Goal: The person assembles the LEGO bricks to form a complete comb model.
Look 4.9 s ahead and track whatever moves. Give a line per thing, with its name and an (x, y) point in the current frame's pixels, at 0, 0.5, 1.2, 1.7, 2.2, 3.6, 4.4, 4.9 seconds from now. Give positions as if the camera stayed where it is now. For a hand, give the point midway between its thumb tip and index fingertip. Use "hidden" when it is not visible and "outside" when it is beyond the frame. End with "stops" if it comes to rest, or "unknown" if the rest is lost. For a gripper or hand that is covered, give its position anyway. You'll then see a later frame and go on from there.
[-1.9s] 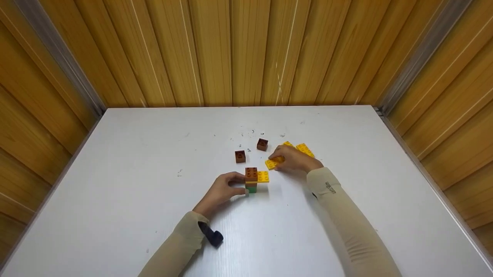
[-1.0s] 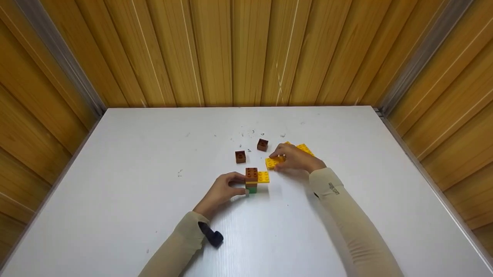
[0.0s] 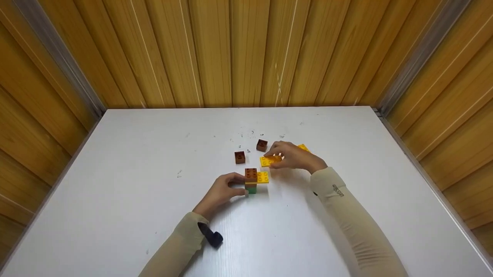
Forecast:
yellow 2x4 LEGO plate: (270, 161) (267, 162) (262, 164) (259, 167) (258, 170) stops
right hand: (271, 165) (267, 166) (263, 169) (260, 172) (258, 175) stops

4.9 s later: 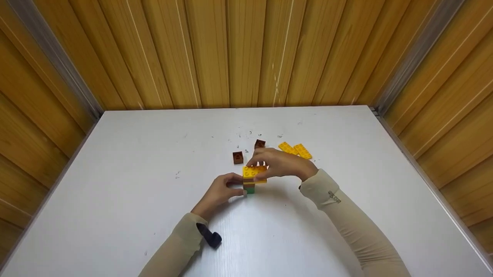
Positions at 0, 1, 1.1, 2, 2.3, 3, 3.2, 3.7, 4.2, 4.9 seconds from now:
brown 2x2 LEGO brick: (260, 144) (260, 144) (260, 144) (260, 144) (260, 144) (259, 145) (259, 146) (263, 149) (267, 151) (271, 152)
right hand: (256, 177) (266, 157) (268, 155) (269, 146) (266, 146) (261, 147) (261, 148) (264, 152) (267, 155) (273, 155)

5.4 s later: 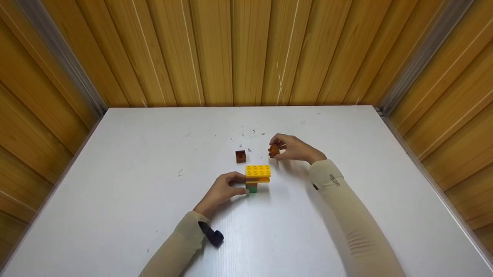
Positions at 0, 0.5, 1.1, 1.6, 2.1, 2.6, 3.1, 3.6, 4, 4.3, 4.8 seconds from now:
brown 2x2 LEGO brick: (273, 151) (271, 151) (265, 152) (260, 158) (254, 164) (252, 168) stops
right hand: (276, 155) (274, 155) (270, 155) (265, 162) (260, 169) (257, 172) stops

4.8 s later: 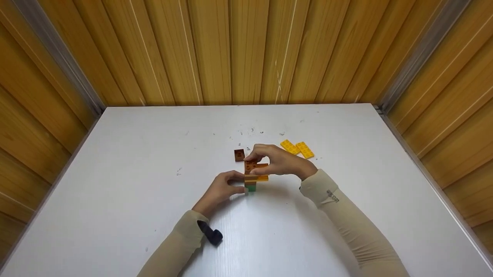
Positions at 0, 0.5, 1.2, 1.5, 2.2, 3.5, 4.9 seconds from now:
left hand: (251, 186) (251, 186) (251, 186) (251, 187) (251, 185) (243, 155) (241, 154)
right hand: (253, 171) (254, 170) (253, 170) (252, 170) (252, 170) (257, 173) (266, 179)

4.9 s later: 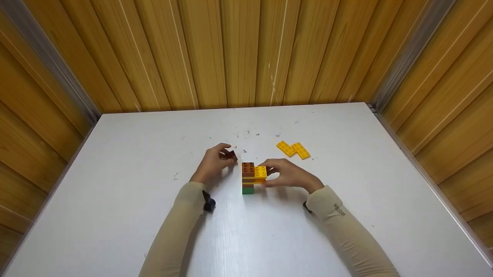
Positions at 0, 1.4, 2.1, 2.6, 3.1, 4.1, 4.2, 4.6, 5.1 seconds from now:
left hand: (237, 156) (231, 162) (232, 163) (236, 164) (245, 177) (250, 182) stops
right hand: (263, 181) (264, 182) (264, 181) (280, 167) (299, 152) (304, 152) stops

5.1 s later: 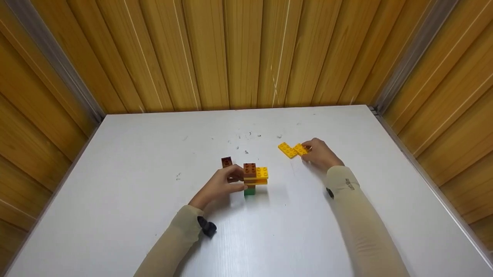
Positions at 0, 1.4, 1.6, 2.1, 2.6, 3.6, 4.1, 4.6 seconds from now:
yellow 2x4 LEGO plate: (301, 150) (273, 153) (267, 156) (258, 162) (255, 165) stops
right hand: (307, 154) (277, 156) (271, 159) (262, 166) (260, 170) stops

